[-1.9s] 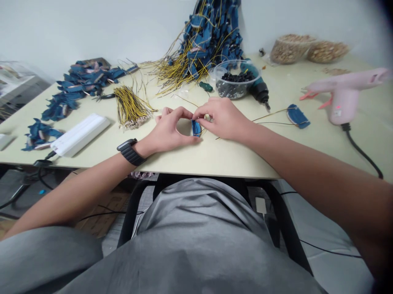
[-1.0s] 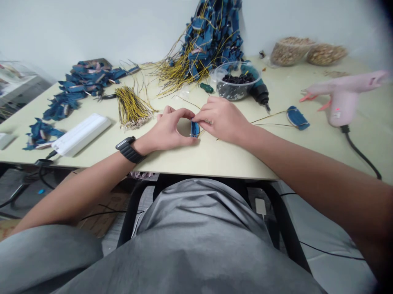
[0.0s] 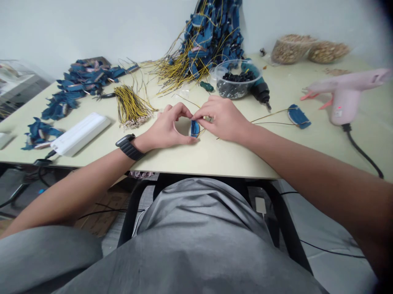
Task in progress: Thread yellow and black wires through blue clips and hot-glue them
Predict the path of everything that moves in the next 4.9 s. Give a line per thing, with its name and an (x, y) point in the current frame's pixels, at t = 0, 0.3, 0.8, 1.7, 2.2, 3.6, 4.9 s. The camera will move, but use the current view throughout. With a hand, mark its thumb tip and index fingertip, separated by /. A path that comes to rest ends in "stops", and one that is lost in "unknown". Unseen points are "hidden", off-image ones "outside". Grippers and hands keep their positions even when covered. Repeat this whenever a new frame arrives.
left hand: (197, 144)/(190, 119) (197, 144)/(189, 121) (196, 144)/(188, 124) (197, 143)/(196, 120) (197, 143)/(196, 120) (198, 144)/(198, 121) (203, 148)/(198, 116)
right hand: (196, 120)/(188, 123) (197, 119)/(189, 122) (198, 120)/(191, 123) (200, 120)/(194, 124) (194, 123)/(196, 121) stops

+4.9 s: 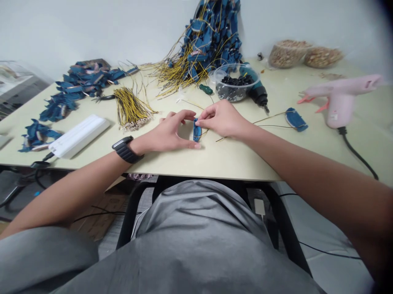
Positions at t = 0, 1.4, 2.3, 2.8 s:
blue clip with yellow and black wires: (197, 131) (197, 117) (196, 112) (192, 107)
left hand: (203, 150)/(197, 119) (203, 134)/(194, 109) (204, 126)/(193, 108) (196, 115)/(193, 103)
right hand: (195, 126)/(197, 125) (188, 113)/(197, 114) (185, 107)/(198, 111) (187, 109)/(199, 112)

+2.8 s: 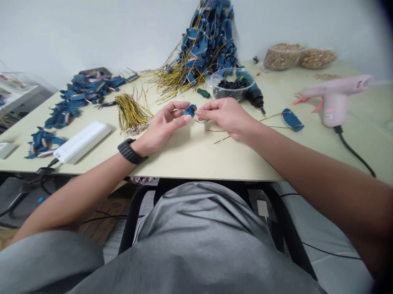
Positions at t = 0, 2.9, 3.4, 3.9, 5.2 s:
blue clip with yellow and black wires: (190, 111) (168, 112) (170, 112) (170, 95) (179, 101)
pink hot glue gun: (336, 94) hidden hidden (265, 40) (239, 83)
left hand: (194, 119)/(191, 107) (155, 129)/(176, 107) (158, 122)/(178, 107) (156, 88)/(176, 93) (166, 89)/(181, 99)

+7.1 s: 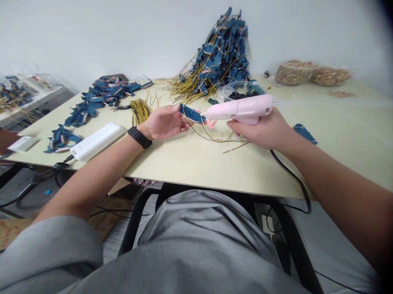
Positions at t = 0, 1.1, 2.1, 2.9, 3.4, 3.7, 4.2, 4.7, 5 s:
left hand: (187, 102)/(191, 114) (189, 102)/(193, 116) (186, 103)/(192, 114) (183, 106)/(197, 114) (174, 107)/(196, 115) (179, 116)/(197, 116) (177, 117)/(198, 117) (178, 118)/(198, 117) (178, 121)/(198, 117)
right hand: (226, 126)/(234, 123) (226, 125)/(232, 123) (228, 127)/(238, 124) (231, 128)/(240, 124) stops

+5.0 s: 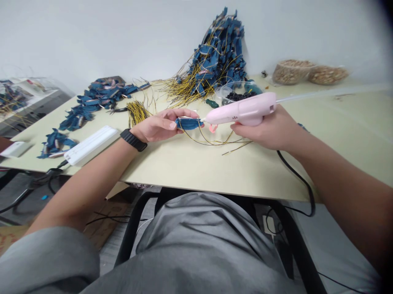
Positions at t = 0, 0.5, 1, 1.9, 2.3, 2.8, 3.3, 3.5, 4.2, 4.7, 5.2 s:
pink hot glue gun: (245, 109) (246, 109) (245, 109) (245, 109) (245, 109) (245, 108) (244, 108) (244, 108) (247, 106) (253, 102) (246, 106)

